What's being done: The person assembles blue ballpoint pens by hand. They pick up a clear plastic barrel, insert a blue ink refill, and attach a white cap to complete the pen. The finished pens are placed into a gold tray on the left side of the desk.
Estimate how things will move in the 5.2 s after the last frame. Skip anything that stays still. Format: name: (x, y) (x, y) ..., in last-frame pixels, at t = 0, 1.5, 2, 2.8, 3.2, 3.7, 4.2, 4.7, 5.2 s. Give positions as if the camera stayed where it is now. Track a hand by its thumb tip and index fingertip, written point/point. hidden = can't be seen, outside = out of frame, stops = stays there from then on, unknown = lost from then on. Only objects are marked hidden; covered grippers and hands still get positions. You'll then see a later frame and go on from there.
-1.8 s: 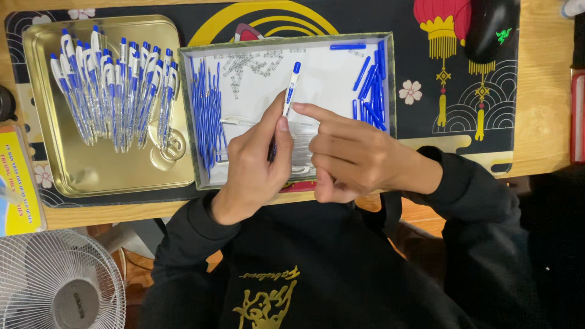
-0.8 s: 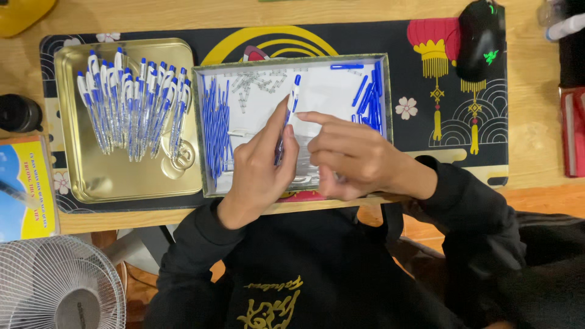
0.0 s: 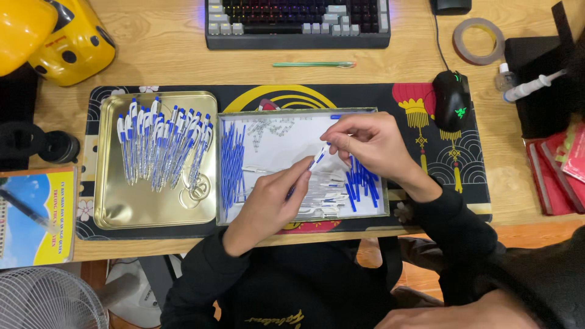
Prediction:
clear pen barrel with white clip: (309, 170) (297, 173) (284, 169) (249, 138) (286, 125) (292, 125) (268, 116) (288, 114) (302, 129)
blue pen plunger: (328, 144) (345, 139) (329, 160) (374, 115) (376, 113) (376, 110) (362, 126) (348, 141) (345, 146)
blue ink refill: hidden hidden (296, 167) (317, 118) (326, 116) (327, 114) (331, 103) (312, 121) (301, 150)
small metal spring: hidden hidden hidden hidden hidden hidden hidden (309, 130) (318, 151)
left hand: (306, 178)/(320, 159) (293, 174)/(308, 174) (285, 172)/(295, 166) (257, 149)/(254, 138) (286, 137)/(272, 133) (272, 135)/(276, 136) (273, 120)/(275, 111) (308, 138)/(311, 108) (320, 160)/(329, 115)
right hand: (329, 136)/(327, 141) (341, 135)/(326, 141) (315, 168)/(307, 173) (354, 115)/(348, 117) (361, 108)/(354, 116) (361, 107)/(352, 111) (361, 101)/(352, 108) (338, 123)/(328, 122) (326, 145)/(319, 144)

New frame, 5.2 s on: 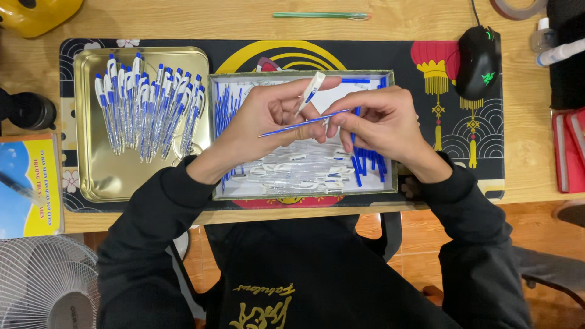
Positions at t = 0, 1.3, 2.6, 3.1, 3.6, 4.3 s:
clear pen barrel with white clip: (306, 98) (296, 89) (314, 143) (287, 109) (291, 92) (281, 84)
blue pen plunger: (356, 119) (355, 118) (359, 121) (355, 114) (351, 107) hidden
blue ink refill: (304, 123) (304, 99) (317, 111) (318, 115) (312, 77) hidden
small metal spring: (324, 125) (324, 108) (325, 109) (322, 101) (320, 94) (313, 107)
left hand: (327, 136)/(339, 80) (319, 112)/(318, 102) (319, 112)/(312, 100) (305, 96)/(289, 128) (314, 90)/(310, 104) (309, 91)/(292, 133)
right hand: (334, 118)/(325, 115) (330, 106)/(328, 111) (338, 112)/(329, 105) (327, 109)/(319, 103) (327, 108)/(325, 98) (330, 107)/(321, 104)

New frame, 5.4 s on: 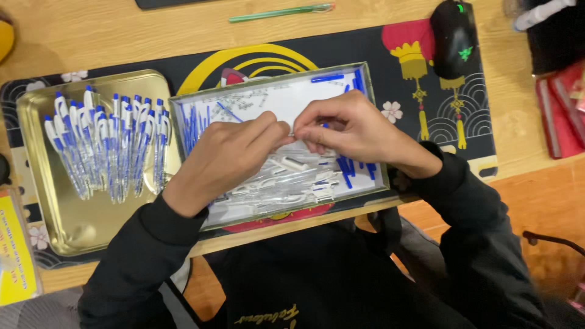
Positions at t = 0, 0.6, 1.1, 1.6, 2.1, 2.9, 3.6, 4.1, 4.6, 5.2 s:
clear pen barrel with white clip: (285, 162) (258, 122) (278, 172) (265, 161) (256, 115) (270, 122) (280, 127) (272, 117) (247, 102) (242, 94)
blue pen plunger: (325, 125) (348, 147) hidden hidden hidden (358, 117) (368, 113) (351, 120) hidden hidden
blue ink refill: (230, 113) (230, 113) (230, 113) (230, 113) (230, 113) (230, 113) (230, 113) (230, 113) (230, 113) (270, 122)
small metal spring: (292, 134) (298, 144) (300, 142) (301, 140) (299, 117) (303, 112) hidden hidden hidden hidden
left hand: (288, 135)/(272, 140) (290, 134)/(285, 169) (287, 138)/(289, 151) (284, 128)/(283, 154) (255, 119)/(257, 115) (283, 120)/(276, 131) (295, 126)/(285, 137) (284, 117)/(276, 134) (256, 105)/(256, 108) (264, 95)/(247, 116)
right hand: (299, 137)/(294, 138) (317, 161)/(303, 157) (308, 135)/(291, 143) (303, 132)/(302, 140) (295, 128)/(294, 121) (306, 115)/(306, 113) (315, 112)/(309, 105) (310, 108)/(296, 110) (265, 143)/(270, 128) (294, 133)/(292, 119)

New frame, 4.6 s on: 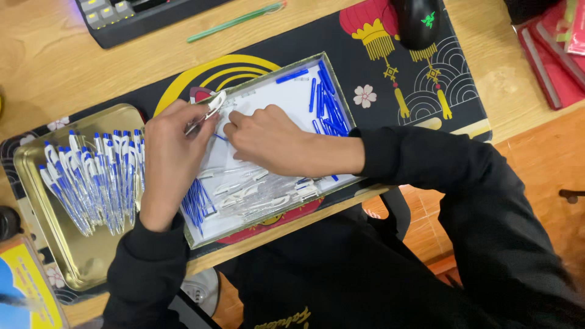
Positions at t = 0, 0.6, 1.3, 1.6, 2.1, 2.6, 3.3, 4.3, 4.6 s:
clear pen barrel with white clip: (205, 114) (190, 109) (207, 118) (205, 111) (205, 122) (206, 123) (198, 129) (202, 143) (204, 141)
blue pen plunger: hidden hidden hidden hidden hidden hidden (222, 67) (199, 116) (208, 94)
blue ink refill: (220, 138) (230, 129) (237, 48) (232, 37) (218, 30) (205, 52) hidden hidden hidden
left hand: (215, 115)/(215, 118) (213, 105)/(201, 129) (227, 116)/(228, 122) (222, 112)/(219, 129) (223, 121)/(227, 128) (222, 122)/(231, 120) (214, 125)/(233, 126) (217, 135)/(212, 123) (213, 134)/(213, 118)
right hand: (240, 149)/(240, 134) (264, 134)/(260, 121) (212, 85)/(214, 78) (216, 73)/(224, 75) (214, 78)/(220, 78) (206, 99)/(208, 96) (210, 69)/(180, 46) (209, 91)/(174, 96) (218, 66)/(188, 71)

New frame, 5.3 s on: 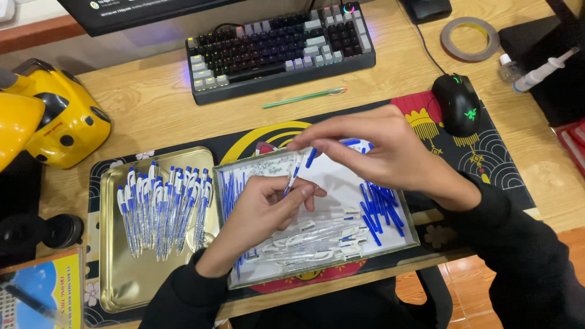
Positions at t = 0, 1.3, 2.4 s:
blue pen plunger: (312, 156) (309, 136) (303, 153)
left hand: (312, 188)/(320, 205) (314, 194)/(324, 209) (307, 200)/(297, 223)
right hand: (313, 146)/(296, 143) (320, 118)/(298, 120) (312, 138)/(286, 145)

